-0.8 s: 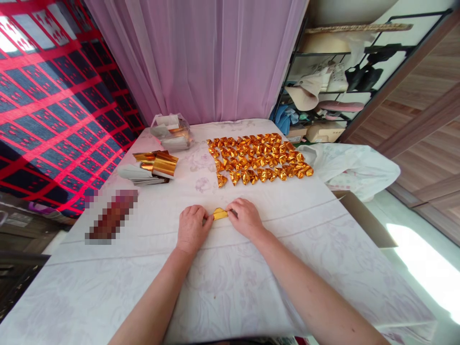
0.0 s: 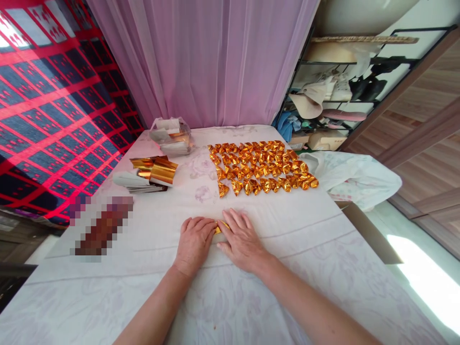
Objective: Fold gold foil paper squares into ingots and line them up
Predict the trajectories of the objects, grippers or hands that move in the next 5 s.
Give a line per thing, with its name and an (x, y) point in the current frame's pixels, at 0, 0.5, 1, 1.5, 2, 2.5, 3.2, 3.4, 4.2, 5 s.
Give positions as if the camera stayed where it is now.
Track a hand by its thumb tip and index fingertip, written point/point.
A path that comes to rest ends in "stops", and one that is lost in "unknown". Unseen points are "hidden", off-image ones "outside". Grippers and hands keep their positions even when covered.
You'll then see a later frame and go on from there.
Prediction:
left hand: (213, 230)/(218, 226) (212, 230)/(217, 225) (212, 230)/(217, 226) (212, 242)/(219, 232) (220, 254)/(220, 234) (223, 239)/(221, 225) (213, 257)/(215, 238) (215, 259)/(216, 241) (211, 239)/(213, 230) (210, 231)/(215, 230)
right hand: (216, 243)/(217, 222) (226, 243)/(226, 218) (231, 251)/(225, 227) (230, 248)/(227, 227) (231, 246)/(227, 228) (230, 246)/(227, 228) (230, 245)/(227, 228) (229, 245)/(227, 228) (235, 243)/(233, 226) (242, 239)/(236, 224)

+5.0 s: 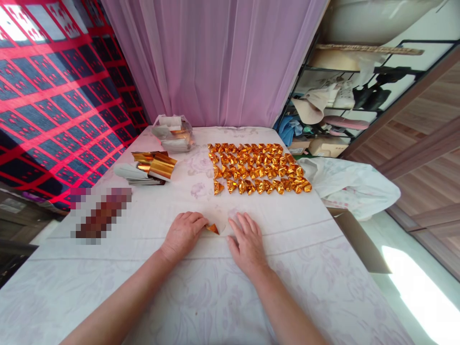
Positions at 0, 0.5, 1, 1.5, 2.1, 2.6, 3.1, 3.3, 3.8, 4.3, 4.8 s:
gold foil paper piece: (216, 228) (211, 228) (207, 226) stops
left hand: (202, 225)/(207, 224) (195, 227)/(208, 223) (204, 240)/(208, 234) (199, 241)/(205, 237) (197, 247)/(205, 238) (197, 247)/(205, 238) (197, 249)/(207, 240) stops
right hand: (231, 235)/(227, 221) (227, 239)/(216, 233) (224, 237)/(212, 229) (214, 236)/(210, 234) (212, 231)/(212, 232) (212, 230)/(212, 232) (212, 230)/(212, 231) (212, 230)/(212, 231) (212, 230)/(212, 230) (210, 233)/(212, 230) (213, 228)/(212, 228)

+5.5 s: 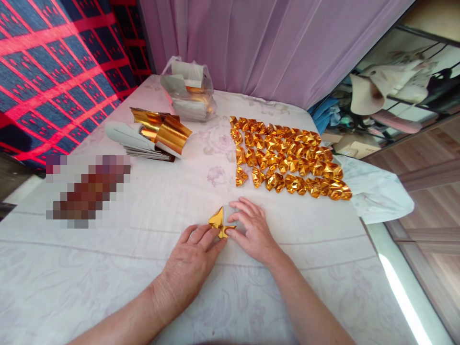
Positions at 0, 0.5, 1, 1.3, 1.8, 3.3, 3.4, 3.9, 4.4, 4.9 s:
left hand: (213, 249)/(224, 240) (214, 246)/(222, 241) (211, 233)/(213, 228) (210, 227)/(211, 226) (214, 230)/(213, 226) (214, 233)/(214, 236) (214, 232)/(214, 235) (212, 230)/(215, 232) (213, 231)/(224, 227) (215, 232)/(226, 227)
right hand: (228, 228)/(228, 223) (243, 220)/(229, 213) (251, 229)/(233, 218) (240, 227)/(231, 225) (233, 232)/(227, 233) (230, 233)/(223, 231) (228, 233)/(222, 230) (226, 227)/(223, 230) (228, 228)/(225, 230) (230, 229)/(227, 231)

